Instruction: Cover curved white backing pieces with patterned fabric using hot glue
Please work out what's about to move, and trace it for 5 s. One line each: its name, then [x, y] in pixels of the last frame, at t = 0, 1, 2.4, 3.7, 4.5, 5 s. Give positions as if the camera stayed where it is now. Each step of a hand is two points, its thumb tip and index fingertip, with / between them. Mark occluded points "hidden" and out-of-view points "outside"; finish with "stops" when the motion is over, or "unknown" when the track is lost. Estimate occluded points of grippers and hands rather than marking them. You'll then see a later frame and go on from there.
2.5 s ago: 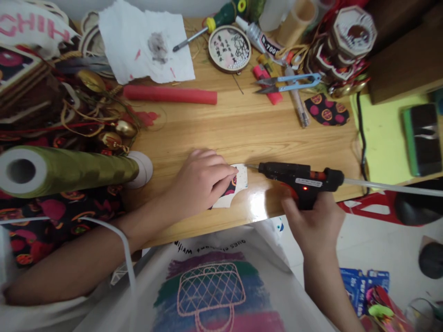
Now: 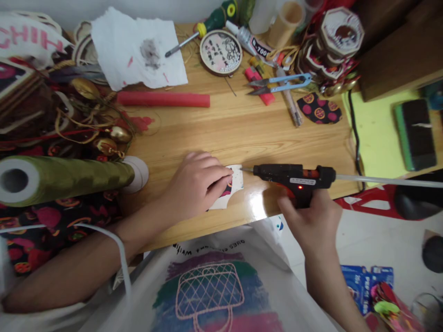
black hot glue gun: [296, 177] [304, 162] [300, 160] stops
left hand: [230, 177]/[231, 180] [216, 169]/[220, 174] [226, 168]/[226, 173] [223, 168]/[227, 169] [226, 172]/[230, 166] [222, 174]/[233, 165]
right hand: [283, 193]/[296, 194] [284, 175]/[305, 187] [238, 173]/[239, 187] [237, 169]/[244, 187] stops

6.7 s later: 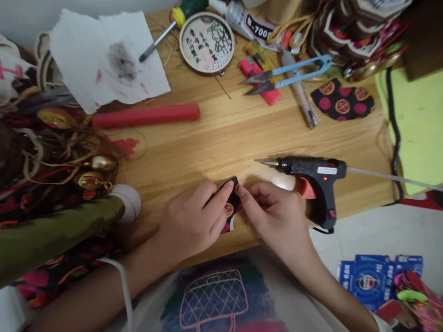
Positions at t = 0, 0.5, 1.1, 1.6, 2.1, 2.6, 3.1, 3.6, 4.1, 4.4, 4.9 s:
patterned fabric on curved white backing: [228, 206] [227, 206] [226, 207] [219, 211] [221, 222] [221, 226] [218, 220] stops
left hand: [222, 199]/[232, 184] [221, 199]/[230, 184] [220, 200]/[231, 185] [204, 206]/[206, 193] [215, 231]/[206, 218] [219, 238]/[212, 231] [214, 235]/[209, 228] [211, 236]/[207, 230] [211, 237]/[211, 231] [210, 236]/[209, 229] [216, 231]/[209, 227]
right hand: [240, 189]/[247, 209] [239, 189]/[247, 210] [234, 182]/[249, 214] [230, 199]/[246, 210] [232, 202]/[243, 211] [232, 206]/[239, 216] [230, 210]/[240, 214] [253, 210]/[249, 210] [239, 240]/[223, 230] [242, 239]/[226, 229] [243, 240]/[227, 228]

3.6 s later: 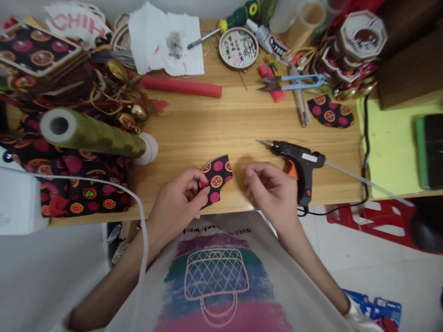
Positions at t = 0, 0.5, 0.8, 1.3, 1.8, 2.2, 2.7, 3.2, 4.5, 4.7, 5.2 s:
left hand: [207, 190]/[205, 186] [207, 191]/[208, 187] [207, 190]/[207, 185] [212, 190]/[206, 187] [211, 190]/[206, 187] [211, 191]/[205, 184] [208, 187]/[203, 180] [213, 163]/[215, 153] [190, 152]/[195, 150] [209, 196]/[215, 178] [188, 211]/[197, 187]
right hand: [247, 170]/[244, 174] [230, 198]/[219, 187] [232, 198]/[221, 189] [234, 198]/[222, 188] [234, 193]/[226, 177] [232, 190]/[227, 173] [204, 213]/[216, 176] [203, 214]/[216, 177] stops

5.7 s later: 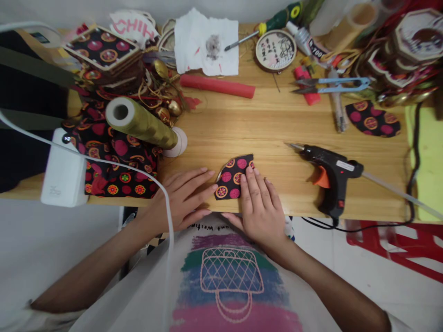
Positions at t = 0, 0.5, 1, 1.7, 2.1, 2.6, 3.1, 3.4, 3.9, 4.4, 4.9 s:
patterned fabric on curved white backing: [233, 177] [236, 176] [247, 176] [251, 184] [251, 186] [246, 195] [240, 196] [240, 198] [243, 201] [243, 203] [242, 185]
left hand: [205, 209]/[220, 191] [213, 212]/[225, 192] [244, 197]/[250, 176] [261, 204]/[254, 181] [258, 206]/[254, 180] [253, 223]/[249, 187] [230, 209]/[242, 194] [228, 208]/[243, 197] [232, 211]/[245, 201] [232, 214]/[246, 203] [252, 213]/[244, 172]
right hand: [222, 210]/[240, 173] [231, 212]/[251, 173] [321, 184]/[337, 188] [333, 183]/[337, 190] [287, 181]/[284, 170] [256, 168]/[247, 156] [253, 175]/[240, 164] [250, 177]/[244, 179] [260, 174]/[252, 182] [274, 168]/[263, 177] [305, 183]/[311, 185]

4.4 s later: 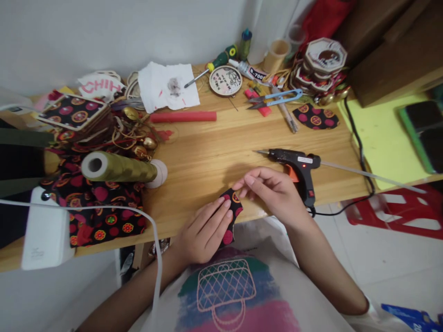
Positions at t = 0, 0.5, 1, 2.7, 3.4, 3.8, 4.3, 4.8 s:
patterned fabric on curved white backing: [229, 215] [225, 198] [226, 198] [229, 195] [228, 197] [230, 194] [240, 194] [237, 189]
left hand: [221, 228]/[231, 214] [241, 222]/[225, 186] [241, 220]/[226, 182] [245, 226]/[229, 187] [244, 226]/[226, 186] [247, 221]/[229, 181] [241, 201]/[239, 183] [243, 212]/[238, 200]
right hand: [242, 179]/[238, 187] [270, 186]/[275, 186] [318, 178]/[306, 176] [155, 85]/[166, 82] [143, 59]/[161, 70] [290, 113]/[293, 126] [287, 187]/[299, 185] [289, 185]/[302, 175]

